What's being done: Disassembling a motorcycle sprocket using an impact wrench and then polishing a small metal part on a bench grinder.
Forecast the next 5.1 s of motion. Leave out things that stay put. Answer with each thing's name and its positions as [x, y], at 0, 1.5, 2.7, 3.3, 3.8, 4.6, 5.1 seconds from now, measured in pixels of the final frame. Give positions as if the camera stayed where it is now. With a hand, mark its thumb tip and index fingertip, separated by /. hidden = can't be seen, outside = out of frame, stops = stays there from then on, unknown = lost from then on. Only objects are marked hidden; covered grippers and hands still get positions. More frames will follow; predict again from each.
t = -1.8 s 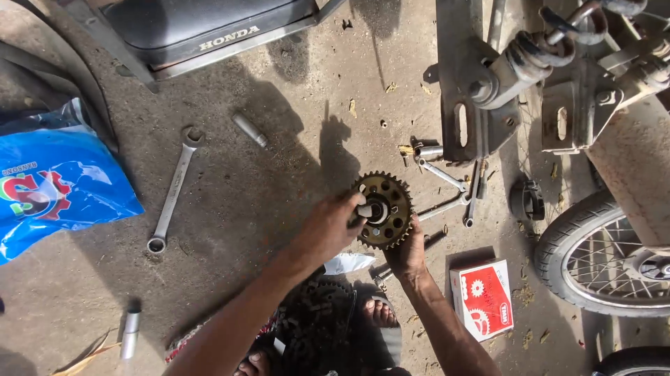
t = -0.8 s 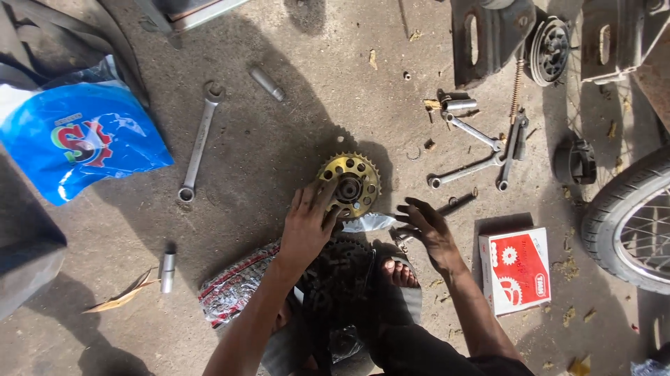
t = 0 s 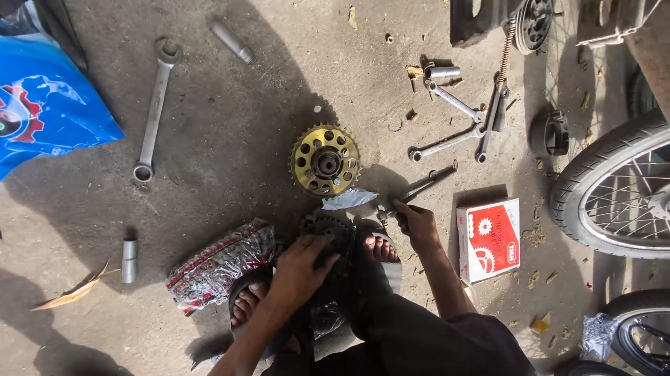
long axle bolt: [419, 190] [360, 208] outside hidden hidden hidden hidden
small metal chain adjuster: [383, 217] [312, 236] hidden hidden hidden hidden hidden
small metal chain adjuster: hidden [473, 129] outside hidden hidden hidden hidden
left hand: [336, 257]/[332, 235] [320, 244]/[321, 240] unknown
right hand: [393, 203]/[403, 217] [467, 133]/[463, 120] outside unknown

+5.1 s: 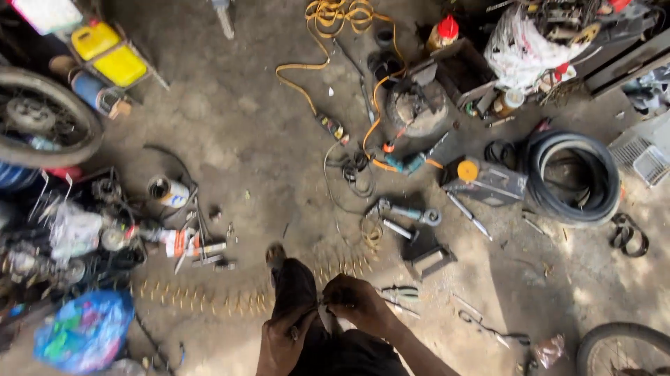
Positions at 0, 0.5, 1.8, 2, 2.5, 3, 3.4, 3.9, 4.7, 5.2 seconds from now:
small metal chain adjuster: [294, 332] hidden outside outside outside outside outside outside outside outside
small metal chain adjuster: [333, 305] [284, 46] outside outside outside outside outside outside outside outside
left hand: [313, 314]/[316, 304] [280, 55]/[287, 48] outside outside outside outside outside outside outside outside
right hand: [333, 306]/[327, 298] [289, 41]/[291, 58] outside outside outside outside outside outside outside outside

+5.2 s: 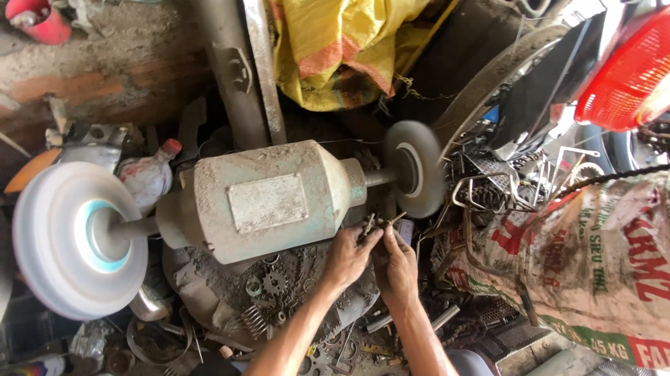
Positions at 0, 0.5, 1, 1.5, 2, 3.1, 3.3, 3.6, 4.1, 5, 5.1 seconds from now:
small metal chain adjuster: [368, 226] [365, 223] [369, 219] [377, 218] [383, 223] hidden hidden hidden [382, 231] [393, 227] [392, 228]
small metal chain adjuster: [392, 221] [391, 218] [392, 216] [396, 218] [403, 220] [391, 218] [389, 217] [397, 211] [399, 220] [410, 223] [410, 224]
left hand: [383, 232]/[383, 245] [379, 227]/[379, 242] [376, 224]/[382, 231] [390, 217]/[393, 229] [397, 225]/[403, 230] [386, 239]/[394, 233] [385, 235]/[392, 230] [394, 232]/[398, 222] [397, 240]/[397, 242] [405, 231]/[407, 241] [405, 232]/[407, 241]
right hand: [390, 230]/[380, 225] [389, 234]/[385, 232] [388, 225]/[386, 221] [397, 220]/[395, 218] [407, 225]/[404, 222] [394, 226]/[388, 216] [388, 220]/[381, 212] [394, 214]/[388, 208] [404, 220]/[394, 216] [415, 223]/[411, 226] [415, 224]/[411, 227]

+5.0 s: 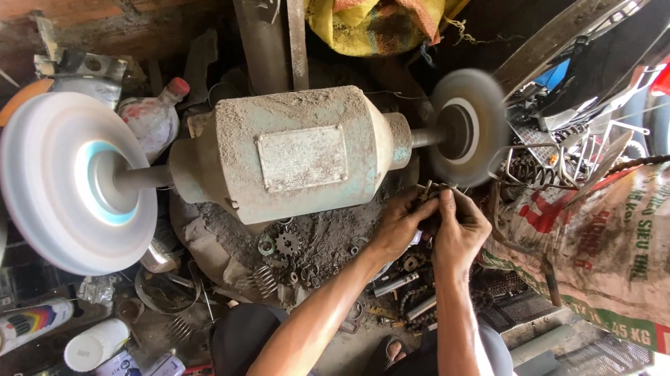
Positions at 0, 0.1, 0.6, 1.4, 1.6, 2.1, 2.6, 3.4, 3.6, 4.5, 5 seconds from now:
small metal chain adjuster: [425, 191] [424, 192] [423, 193] [421, 194] [422, 195] [404, 200] [411, 194] [422, 222] [412, 201] [425, 189] [442, 192]
small metal chain adjuster: [444, 188] [443, 189] [434, 189] [433, 179] [430, 179] [424, 186] [432, 188] [444, 199] [453, 206] hidden hidden
left hand: [439, 196]/[439, 207] [439, 197]/[439, 207] [422, 209]/[425, 199] [427, 200]/[425, 197] [428, 200]/[426, 197] [414, 215]/[415, 202] [429, 194]/[428, 213] [430, 223]/[432, 208] [412, 224]/[411, 198] [420, 195]/[424, 206] [442, 195]/[444, 212]
right hand: [447, 189]/[442, 192] [447, 190]/[441, 193] [431, 196]/[422, 188] [431, 181]/[425, 179] [432, 179]/[426, 179] [428, 194]/[418, 184] [443, 194]/[424, 194] [452, 208]/[448, 198] [450, 209]/[445, 202] [427, 192]/[424, 192] [453, 190]/[448, 189]

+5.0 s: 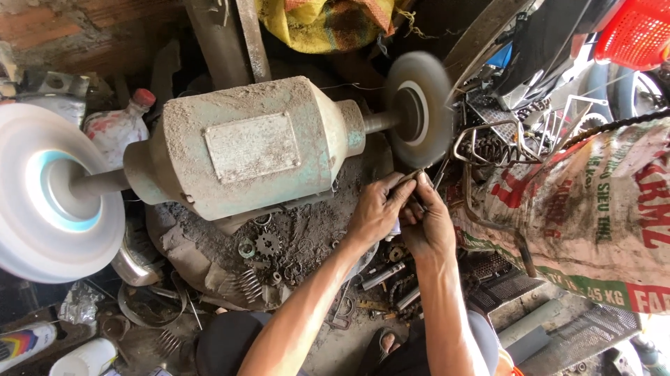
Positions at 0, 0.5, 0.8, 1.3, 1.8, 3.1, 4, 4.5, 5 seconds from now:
small metal chain adjuster: [410, 178] [397, 183] [398, 182] [395, 173] [406, 178] [401, 172] [407, 172] [397, 178] [399, 171]
left hand: [410, 180]/[414, 197] [385, 201]/[391, 204] [375, 206]/[378, 187] [386, 195]/[388, 181] [392, 199]/[401, 172] [389, 183]/[399, 179] [399, 186]/[406, 174] [387, 203]/[390, 179] [390, 191]/[395, 174]
right hand: [419, 174]/[415, 174] [393, 191]/[387, 191] [381, 188]/[380, 183] [389, 178]/[389, 171] [403, 181]/[399, 176] [403, 176]/[404, 173] [411, 176]/[411, 170] [394, 189]/[391, 180] [398, 174]/[399, 168]

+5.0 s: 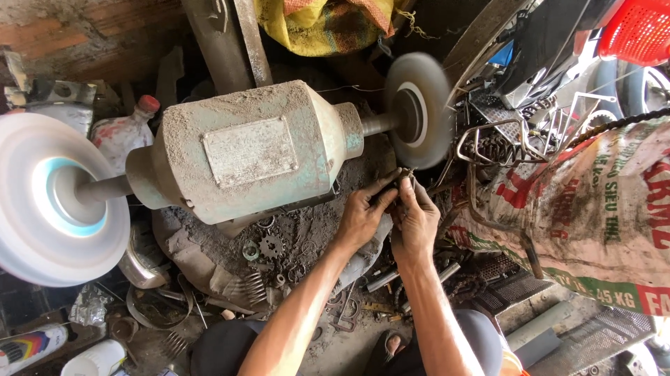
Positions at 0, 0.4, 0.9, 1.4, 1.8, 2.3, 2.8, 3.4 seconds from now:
small metal chain adjuster: [405, 172] [409, 177] [399, 188] [418, 188] [415, 307] outside hidden hidden
left hand: [396, 192]/[402, 175] [397, 196]/[404, 178] [384, 207]/[384, 191] [407, 213]/[403, 207] [404, 330]/[411, 313] outside unknown
right hand: [405, 176]/[405, 169] [407, 181]/[405, 174] [397, 194]/[393, 189] [403, 194]/[393, 197] [287, 236]/[297, 239] outside unknown

